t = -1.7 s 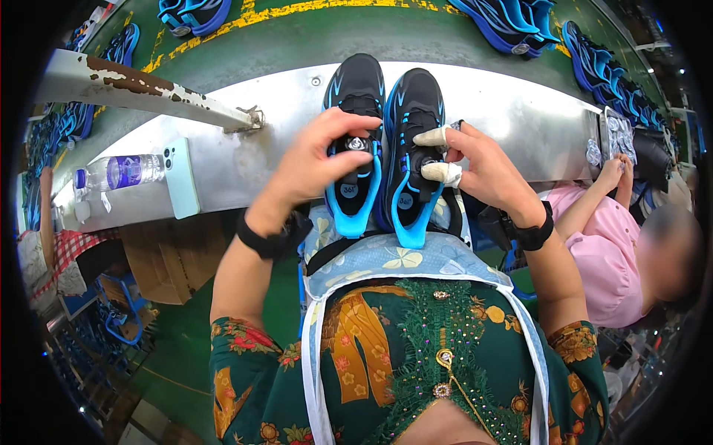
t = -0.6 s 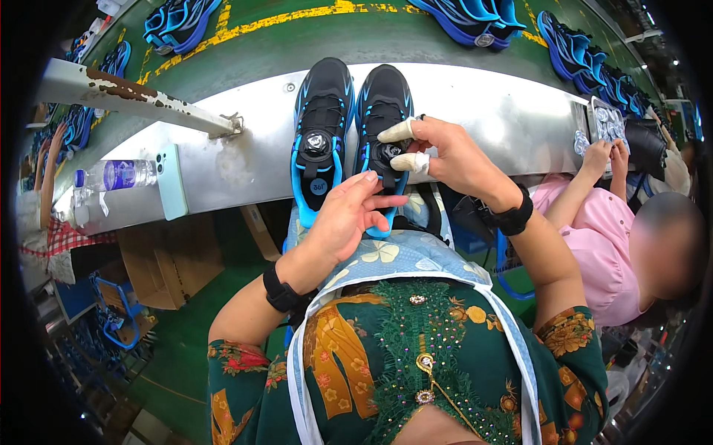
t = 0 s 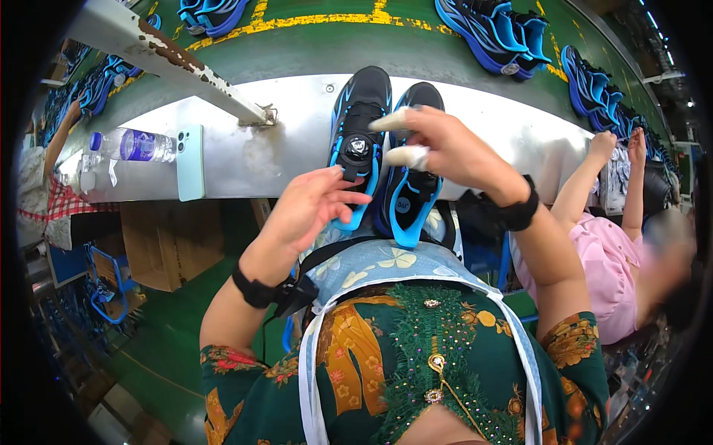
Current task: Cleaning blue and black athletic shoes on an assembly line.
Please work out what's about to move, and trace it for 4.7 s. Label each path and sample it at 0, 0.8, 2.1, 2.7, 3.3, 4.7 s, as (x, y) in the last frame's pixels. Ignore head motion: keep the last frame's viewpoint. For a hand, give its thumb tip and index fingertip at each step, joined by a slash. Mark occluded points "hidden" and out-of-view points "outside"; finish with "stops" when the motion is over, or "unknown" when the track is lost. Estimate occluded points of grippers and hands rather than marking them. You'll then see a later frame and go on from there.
black and blue athletic shoe: (359, 145) (354, 140) (308, 4) outside stops
black and blue athletic shoe: (413, 169) (413, 169) (364, 8) outside stops
black and blue athletic shoe: (479, 39) (479, 39) (479, 39) (453, 21) (392, 111) (385, 112)
black and blue athletic shoe: (527, 39) (527, 39) (527, 39) (504, 40) (443, 150) (429, 164)
left hand: (333, 170)/(353, 173) (337, 168)/(361, 177) (318, 1)/outside (473, 75)/(469, 63) (378, 203)/(399, 200) (357, 117)/(346, 119)
right hand: (393, 159)/(384, 131) (369, 158)/(351, 131) (482, 118)/(474, 103) (500, 83)/(507, 71) (479, 187)/(466, 143) (406, 121)/(370, 95)

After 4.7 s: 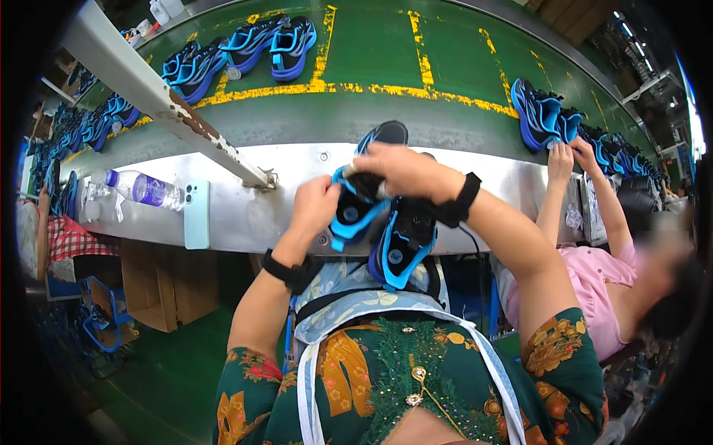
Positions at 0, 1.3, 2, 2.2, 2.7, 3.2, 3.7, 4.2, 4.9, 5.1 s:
black and blue athletic shoe: (365, 184) (378, 219) (384, 224) (387, 227) (379, 221) stops
black and blue athletic shoe: (405, 228) (428, 223) (435, 228) (435, 233) (424, 225) stops
left hand: (343, 186)/(333, 187) (392, 234)/(390, 216) (389, 233)/(397, 214) (394, 240)/(404, 213) (379, 233)/(391, 218) (379, 233)/(391, 218) (382, 232)/(391, 211) (388, 237)/(395, 207) (382, 236)/(394, 204) (379, 237)/(396, 202)
right hand: (384, 190)/(352, 169) (425, 242)/(424, 224) (440, 252)/(443, 229) (442, 254)/(442, 229) (427, 244)/(433, 221) (427, 242)/(440, 228) (438, 235)/(445, 222) (441, 226)/(441, 210) (438, 225)/(434, 214) (436, 218)/(432, 207)

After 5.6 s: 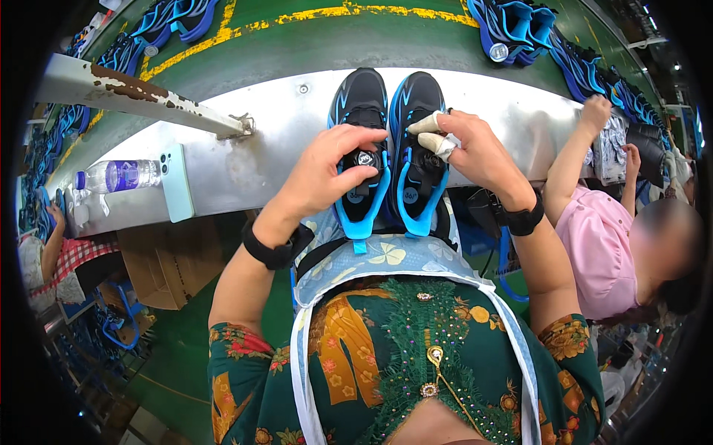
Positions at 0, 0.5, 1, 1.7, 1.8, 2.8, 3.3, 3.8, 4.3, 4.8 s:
black and blue athletic shoe: (360, 151) (360, 150) (349, 116) (226, 1) stops
black and blue athletic shoe: (419, 151) (426, 152) (421, 143) outside outside stops
black and blue athletic shoe: (499, 30) (499, 30) (499, 30) (499, 30) (499, 30) (499, 30) (499, 30) (499, 30) (369, 146) (362, 137)
black and blue athletic shoe: (537, 32) (537, 32) (537, 32) (528, 20) (526, 22) (441, 170) (436, 172) (428, 170) stops
left hand: (366, 170)/(379, 130) (337, 204)/(339, 170) (367, 167)/(374, 119) outside outside (403, 217)/(412, 221) (424, 184)/(423, 193) (324, 173)/(326, 156) (317, 157)/(331, 164) (361, 173)/(371, 179)
right hand: (426, 138)/(419, 128) (440, 172)/(428, 146) (422, 172)/(422, 134) (522, 65)/(512, 36) (524, 67)/(511, 40) (454, 170)/(411, 141) (449, 182)/(418, 148) (443, 131)/(430, 108) (398, 144)/(362, 140) (381, 149)/(371, 130)

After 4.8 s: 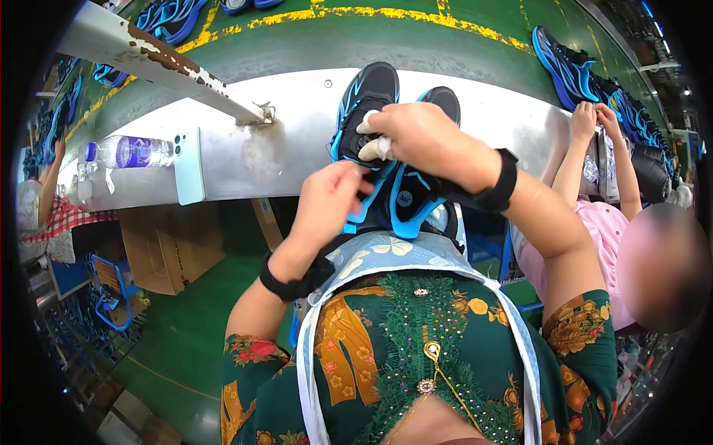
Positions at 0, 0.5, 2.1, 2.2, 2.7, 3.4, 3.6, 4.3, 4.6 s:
black and blue athletic shoe: (363, 136) (352, 149) (330, 141) (331, 138) (326, 148) (327, 150) (330, 152) (334, 165) (336, 168)
black and blue athletic shoe: (420, 172) (425, 163) (412, 155) (412, 150) (406, 158) (408, 156) (410, 155) (407, 147) (407, 147)
left hand: (357, 169)/(368, 175) (340, 139)/(344, 134) (349, 156)/(353, 138) (348, 153)/(353, 133) (345, 161)/(349, 142) (347, 164)/(354, 135) (346, 167)/(354, 132) (346, 175)/(358, 135) (348, 187)/(360, 149)
right hand: (379, 148)/(370, 129) (419, 185)/(421, 160) (399, 187)/(410, 172) (403, 171)/(414, 151) (401, 184)/(413, 165) (415, 165)/(414, 141) (413, 137)/(409, 116) (373, 123)/(368, 107) (375, 126)/(370, 108)

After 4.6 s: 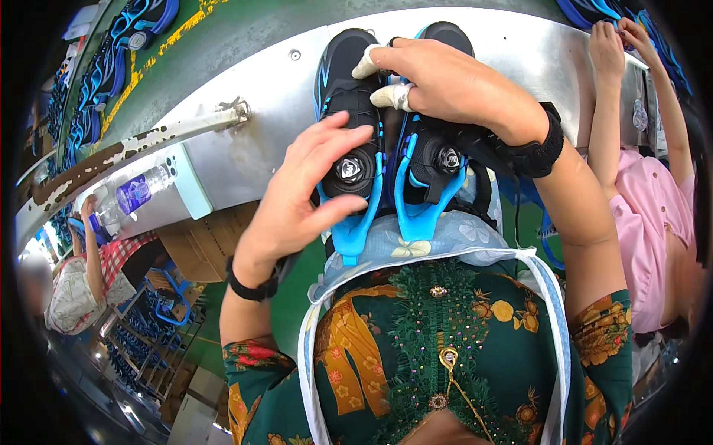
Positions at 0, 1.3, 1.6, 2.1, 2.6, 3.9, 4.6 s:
black and blue athletic shoe: (352, 142) (353, 142) (351, 142) (348, 137) (345, 142) (345, 117) outside
black and blue athletic shoe: (435, 139) (435, 139) (435, 139) (435, 139) (428, 138) (425, 121) outside
left hand: (358, 197)/(363, 145) (329, 187)/(358, 186) (328, 192)/(359, 182) (330, 203)/(356, 186) (334, 220)/(338, 201) (390, 191)/(357, 117) outside
right hand: (382, 100)/(370, 75) (352, 186)/(334, 164) (364, 181)/(344, 162) (385, 168)/(377, 134) (442, 164)/(422, 121) (434, 200)/(455, 99) (491, 118)/(487, 89)

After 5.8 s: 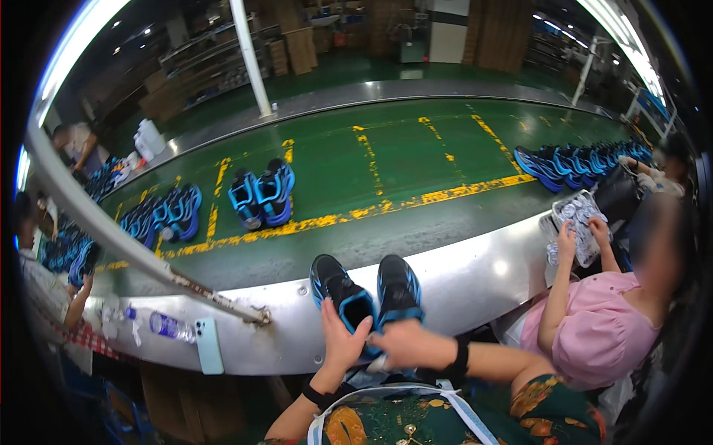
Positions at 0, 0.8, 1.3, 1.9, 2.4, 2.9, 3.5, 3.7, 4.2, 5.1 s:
black and blue athletic shoe: (343, 303) (327, 320) (327, 320) (327, 320) (328, 316) (341, 335) (353, 333) (352, 336) (359, 333) (376, 345)
black and blue athletic shoe: (399, 306) (381, 323) (397, 321) (400, 323) (395, 330) (395, 330) (395, 330) (395, 330) (395, 330) (412, 322)
left hand: (357, 321)/(334, 297) (378, 368)/(384, 363) (375, 361)/(380, 355) (391, 350)/(399, 350) (307, 335)/(294, 317) (316, 351)/(321, 344) (330, 357)/(335, 364) (331, 357)/(333, 364) (370, 378)/(364, 374) (382, 363)/(383, 346)
right hand: (377, 361)/(377, 337) (401, 338)/(368, 321) (417, 341)/(389, 340) (402, 348)/(389, 335) (379, 301)/(359, 281) (343, 352)/(317, 338) (357, 352)/(333, 345) (355, 362)/(330, 346) (372, 350)/(366, 335) (419, 347)/(421, 332)

